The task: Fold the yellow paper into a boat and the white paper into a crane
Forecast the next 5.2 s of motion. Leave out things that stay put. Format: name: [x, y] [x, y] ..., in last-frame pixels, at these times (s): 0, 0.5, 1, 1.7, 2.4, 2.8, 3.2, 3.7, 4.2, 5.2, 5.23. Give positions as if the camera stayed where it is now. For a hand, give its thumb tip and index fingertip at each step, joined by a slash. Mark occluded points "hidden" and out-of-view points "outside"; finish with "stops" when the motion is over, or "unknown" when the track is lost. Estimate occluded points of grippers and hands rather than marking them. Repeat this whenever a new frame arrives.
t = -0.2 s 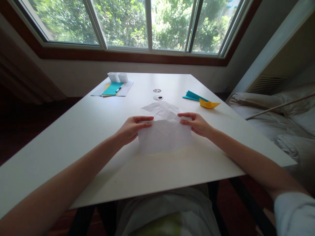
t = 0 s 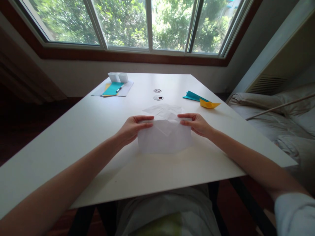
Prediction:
white origami paper: [164, 128] [164, 134] [173, 147] [176, 129] [165, 129] [165, 130] [164, 127] [163, 125] [168, 130] [170, 133] [169, 134]
left hand: [154, 124]/[153, 119] [154, 124]/[153, 120] [157, 133]/[158, 128] [132, 104]/[147, 106] [152, 121]/[150, 114] [151, 120]/[150, 114] [153, 120]/[151, 113] [153, 119]/[152, 110] [158, 120]/[158, 118] [163, 130]/[165, 133] [163, 132]/[165, 134]
right hand: [181, 122]/[178, 116] [180, 123]/[177, 116] [192, 105]/[182, 110] [188, 112]/[185, 107] [183, 118]/[180, 112] [183, 118]/[180, 113] [181, 119]/[178, 115] [180, 119]/[180, 116] [179, 124]/[179, 122] [174, 124]/[177, 122] [174, 124]/[177, 123]

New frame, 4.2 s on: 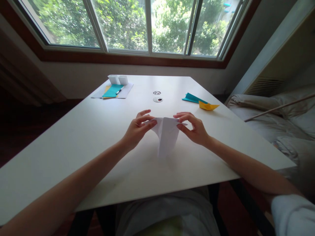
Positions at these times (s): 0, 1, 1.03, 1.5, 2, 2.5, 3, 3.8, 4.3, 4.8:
white origami paper: [167, 133] [169, 136] [168, 137] [165, 144] [167, 141] [168, 132] [167, 131] [175, 136] [177, 138] [170, 138]
left hand: [157, 123]/[157, 121] [162, 132]/[164, 135] [163, 135]/[164, 136] [156, 137]/[160, 135] [157, 141]/[161, 139] [161, 147]/[166, 147] [160, 149]/[169, 144] [163, 154]/[174, 153] [162, 155]/[174, 153] [157, 145]/[163, 143]
right hand: [178, 126]/[178, 125] [173, 126]/[176, 125] [173, 127]/[176, 125] [172, 135]/[167, 133] [173, 132]/[168, 132] [173, 135]/[169, 130] [171, 147]/[167, 130] [172, 144]/[162, 136] [173, 137]/[168, 124] [181, 125]/[177, 117]

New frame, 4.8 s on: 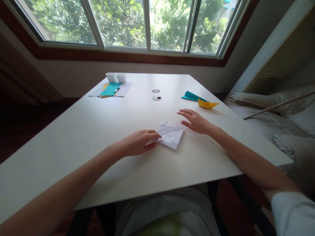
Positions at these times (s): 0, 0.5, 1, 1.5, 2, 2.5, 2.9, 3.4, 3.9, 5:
left hand: [156, 143]/[162, 141] [155, 141]/[159, 137] [156, 137]/[161, 137] [156, 139]/[160, 140] [157, 139]/[159, 140] [160, 143]/[165, 140] [162, 144]/[167, 142] [168, 155]/[175, 147] [167, 150]/[171, 140] [164, 146]/[169, 137]
right hand: [181, 123]/[177, 115] [174, 149]/[166, 132] [176, 150]/[168, 133] [179, 134]/[173, 130] [178, 136]/[170, 135] [180, 131]/[171, 132] [178, 127]/[174, 117] [174, 132]/[176, 130] [174, 131]/[175, 128] [178, 130]/[173, 130]

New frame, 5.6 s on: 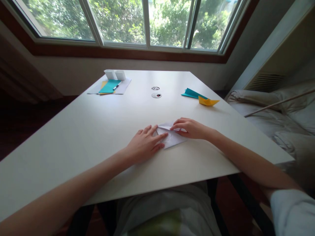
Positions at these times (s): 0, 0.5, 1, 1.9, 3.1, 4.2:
white origami paper: [170, 136] [170, 135] [171, 132] [164, 128] [166, 135] [167, 136]
left hand: [163, 144]/[167, 134] [164, 144]/[163, 129] [166, 153]/[170, 136] [164, 149]/[165, 135] [157, 138]/[163, 131] unknown
right hand: [178, 132]/[171, 131] [180, 134]/[175, 135] [176, 132]/[170, 127] [178, 126]/[175, 115] [182, 137]/[171, 129] [182, 137]/[171, 130]

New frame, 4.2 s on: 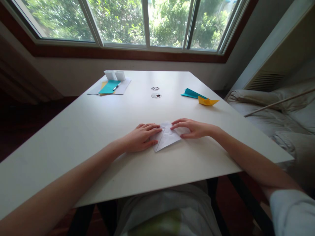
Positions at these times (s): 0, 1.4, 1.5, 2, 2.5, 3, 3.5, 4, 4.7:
right hand: [182, 137]/[171, 130] [172, 129]/[171, 127] [172, 129]/[171, 126] [174, 126]/[173, 124] [171, 134]/[170, 129] [170, 144]/[170, 136] [172, 147]/[170, 138] [175, 145]/[170, 137] [173, 151]/[169, 148]

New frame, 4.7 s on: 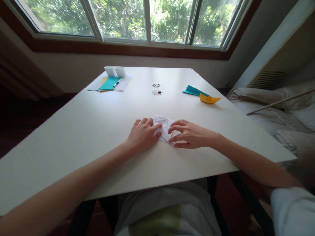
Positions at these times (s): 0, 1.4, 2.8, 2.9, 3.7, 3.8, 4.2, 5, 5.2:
white origami paper: [164, 128] [165, 129] [166, 128] [166, 128] [173, 136] stops
left hand: [160, 132]/[162, 126] [160, 131]/[163, 126] [160, 132]/[163, 125] [158, 133]/[164, 124] [164, 143]/[174, 141] [163, 143]/[174, 141] [164, 144]/[174, 141] [167, 146]/[175, 142] [167, 146]/[175, 143]
right hand: [175, 148]/[171, 145] [173, 145]/[170, 145] [171, 148]/[165, 144] [171, 147]/[165, 144] [172, 128]/[177, 127] [172, 127]/[177, 127] [173, 126]/[177, 126] [176, 126]/[180, 125] [179, 127]/[182, 125]

